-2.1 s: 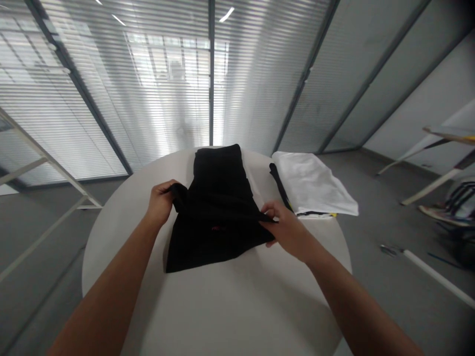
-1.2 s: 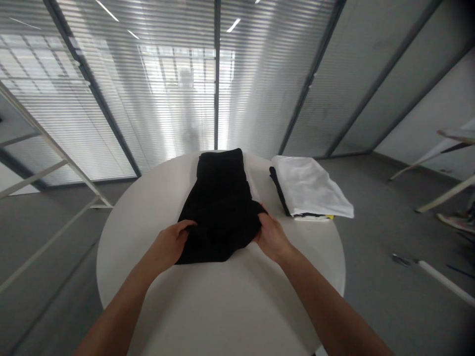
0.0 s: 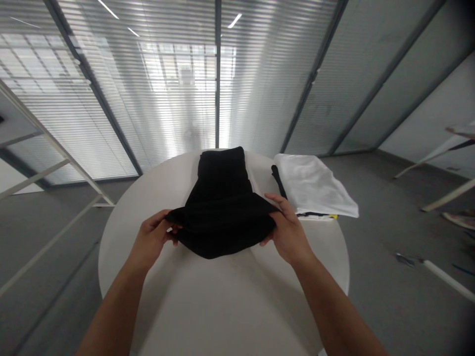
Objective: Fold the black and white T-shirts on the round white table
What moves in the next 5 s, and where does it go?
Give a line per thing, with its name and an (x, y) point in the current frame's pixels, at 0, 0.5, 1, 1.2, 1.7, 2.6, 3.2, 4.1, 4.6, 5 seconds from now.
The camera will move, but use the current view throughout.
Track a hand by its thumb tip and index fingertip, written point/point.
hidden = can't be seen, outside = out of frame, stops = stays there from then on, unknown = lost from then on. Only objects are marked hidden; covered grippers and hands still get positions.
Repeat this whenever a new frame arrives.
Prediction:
black T-shirt: (223, 209) (222, 208) (218, 214) (219, 225) (220, 230) (220, 232) (218, 238) (218, 237) (217, 240) (217, 242)
left hand: (175, 216)/(178, 219) (180, 220)/(184, 215) (166, 215)/(166, 206) (170, 218)/(172, 210) (182, 253)/(195, 252) (165, 311)/(196, 287) (156, 267)/(165, 257) (195, 204)/(192, 204) (197, 199)/(190, 213) (193, 204)/(188, 210)
right hand: (268, 209)/(267, 195) (263, 211)/(242, 212) (261, 219)/(257, 211) (262, 235)/(257, 225) (279, 258)/(259, 248) (250, 238)/(247, 231) (254, 221)/(259, 224) (256, 218)/(254, 208) (258, 222)/(254, 224) (260, 226)/(251, 220)

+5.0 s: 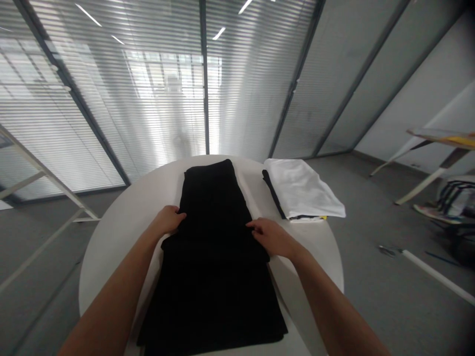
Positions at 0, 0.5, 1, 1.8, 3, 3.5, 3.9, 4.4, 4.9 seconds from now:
black T-shirt: (212, 253) (213, 255) (213, 255) (213, 249) (213, 243) (213, 234) (213, 235) (214, 241) (215, 243)
left hand: (186, 214)/(181, 221) (189, 211)/(181, 212) (190, 215)/(181, 223) (181, 210)/(189, 202) (192, 189)/(186, 188) (187, 175)/(186, 168) (184, 174)/(180, 173) (186, 190)/(184, 185) (183, 184)/(179, 190)

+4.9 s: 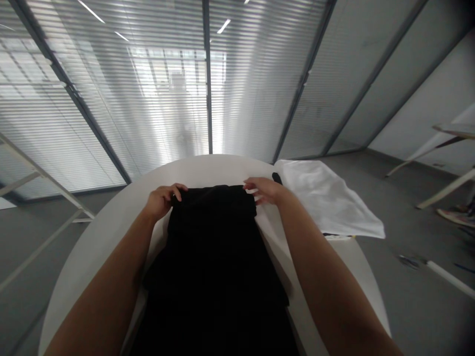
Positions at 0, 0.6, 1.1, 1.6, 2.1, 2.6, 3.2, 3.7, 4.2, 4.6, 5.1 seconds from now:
black T-shirt: (215, 267) (215, 268) (215, 268) (215, 269) (215, 269) (214, 263) (211, 261) (212, 269) (214, 279) stops
left hand: (178, 192)/(172, 199) (190, 191)/(186, 187) (190, 202)/(190, 192) (187, 190)/(179, 200) (188, 188)/(183, 192) (180, 178)/(175, 178) (172, 175)/(167, 171) (165, 195)/(174, 186) (177, 201)/(178, 204) (209, 202)/(201, 200) (202, 198)/(194, 205)
right hand: (243, 184)/(244, 187) (246, 210)/(236, 191) (250, 218)/(245, 204) (239, 190)/(240, 187) unknown

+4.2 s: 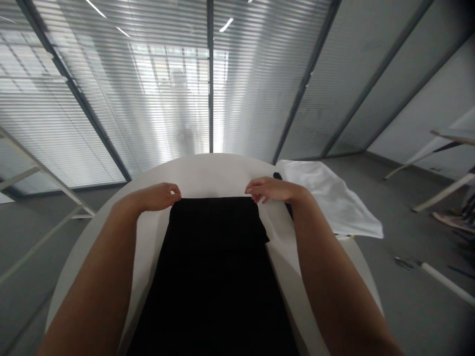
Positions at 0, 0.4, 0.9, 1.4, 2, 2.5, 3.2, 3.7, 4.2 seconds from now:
black T-shirt: (215, 275) (216, 276) (215, 275) (215, 274) (215, 274) (214, 267) (210, 244) (215, 248) (214, 213)
left hand: (180, 198)/(180, 201) (211, 200)/(203, 197) (204, 196)/(196, 203) (198, 195)/(190, 205) (198, 193)/(189, 204) (192, 180)/(186, 190) (179, 203)/(173, 210) (195, 220)/(189, 216) (191, 191)/(191, 184)
right hand: (249, 196)/(246, 196) (229, 196)/(237, 194) (249, 197)/(250, 195) (254, 209)/(248, 200) (247, 195)/(247, 195) (242, 191)/(244, 190) (266, 204)/(253, 196) (229, 213)/(227, 203) (234, 190)/(235, 188)

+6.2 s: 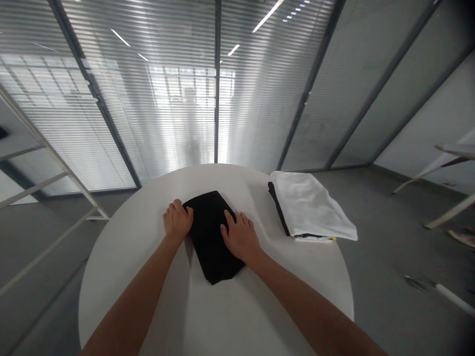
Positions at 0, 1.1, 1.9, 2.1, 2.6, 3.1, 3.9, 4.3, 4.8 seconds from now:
black T-shirt: (214, 237) (224, 244) (231, 242) (251, 227) (329, 174) (317, 209) (310, 202) stops
left hand: (187, 208)/(181, 205) (194, 221)/(190, 211) (193, 221)/(192, 211) (193, 220)/(192, 213) (194, 222)/(193, 224) (194, 223)/(193, 222) (193, 226)/(193, 222) (211, 236)/(206, 219) (212, 237)/(207, 219)
right hand: (223, 226)/(227, 211) (231, 214)/(232, 212) (232, 221)/(227, 206) (245, 206)/(242, 190) (341, 155)/(340, 151) (324, 198)/(323, 196) (298, 196)/(298, 182) (228, 236)/(231, 218) unknown

